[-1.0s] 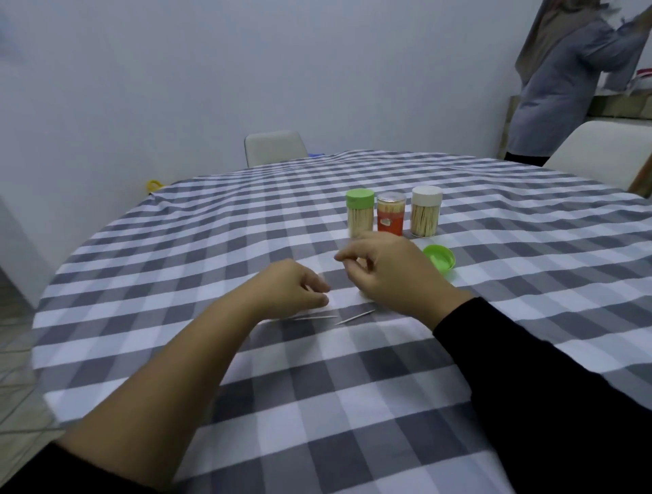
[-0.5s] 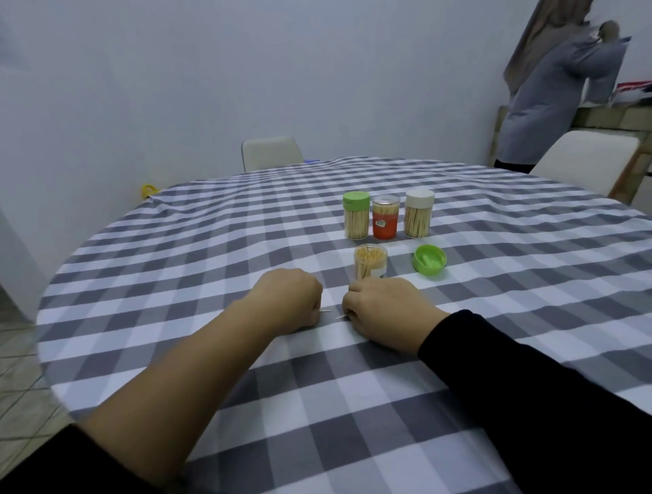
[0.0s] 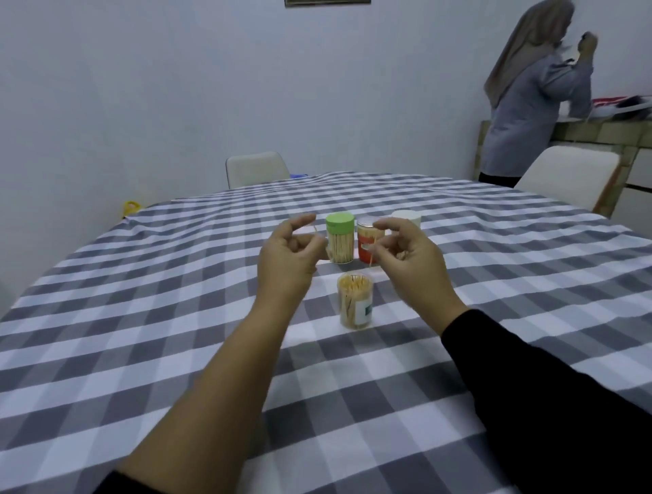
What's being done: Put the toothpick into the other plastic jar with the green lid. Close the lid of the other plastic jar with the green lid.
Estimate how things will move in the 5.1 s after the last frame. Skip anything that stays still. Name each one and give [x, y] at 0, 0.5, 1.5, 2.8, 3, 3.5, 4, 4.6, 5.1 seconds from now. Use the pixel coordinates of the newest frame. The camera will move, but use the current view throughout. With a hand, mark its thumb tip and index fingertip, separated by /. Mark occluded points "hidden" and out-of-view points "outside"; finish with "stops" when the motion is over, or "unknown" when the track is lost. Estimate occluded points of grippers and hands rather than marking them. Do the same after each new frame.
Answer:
green plastic jar lid: [423, 283] [423, 283] hidden [360, 278] [361, 275] [360, 273] stops
left hand: [323, 232]/[317, 210] [345, 271]/[354, 266] [381, 304]/[354, 257] [375, 313]/[370, 286] [375, 312]/[369, 287] [374, 312]/[358, 282] [372, 309]/[353, 283] [365, 311]/[351, 288] [365, 306]/[348, 285]
right hand: [374, 242]/[370, 224] [370, 259]/[360, 271] [377, 259]/[356, 258] [357, 286]/[345, 265] [342, 287]/[358, 264] [333, 278]/[362, 229] [345, 284]/[357, 229] [334, 284]/[364, 238] [342, 284]/[370, 220]

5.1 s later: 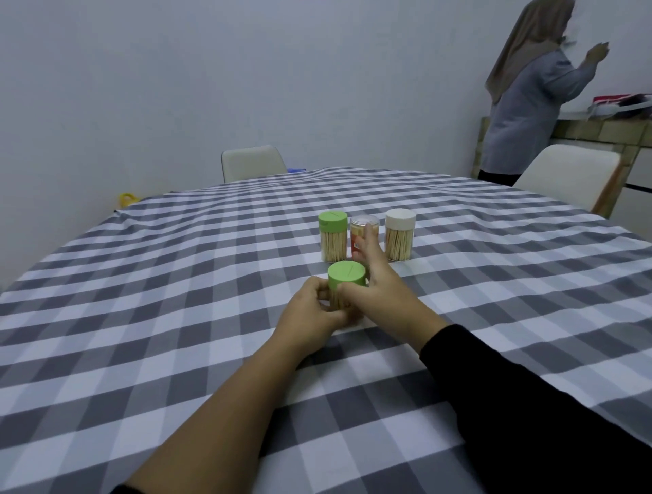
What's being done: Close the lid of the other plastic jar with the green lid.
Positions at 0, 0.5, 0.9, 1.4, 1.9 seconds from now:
clear plastic toothpick jar with white label: [344, 300] [344, 301] [343, 302] [302, 249] [307, 245]
green plastic jar lid: [346, 274] [346, 274] [346, 275] [299, 228] [304, 225]
left hand: [355, 309]/[339, 287] [359, 305]/[338, 287] [358, 310]/[338, 289] [323, 245]/[291, 238] [342, 248]/[286, 225]
right hand: [331, 286]/[362, 220] [331, 284]/[361, 220] [331, 289]/[357, 228] [364, 252]/[431, 206] [358, 247]/[422, 215]

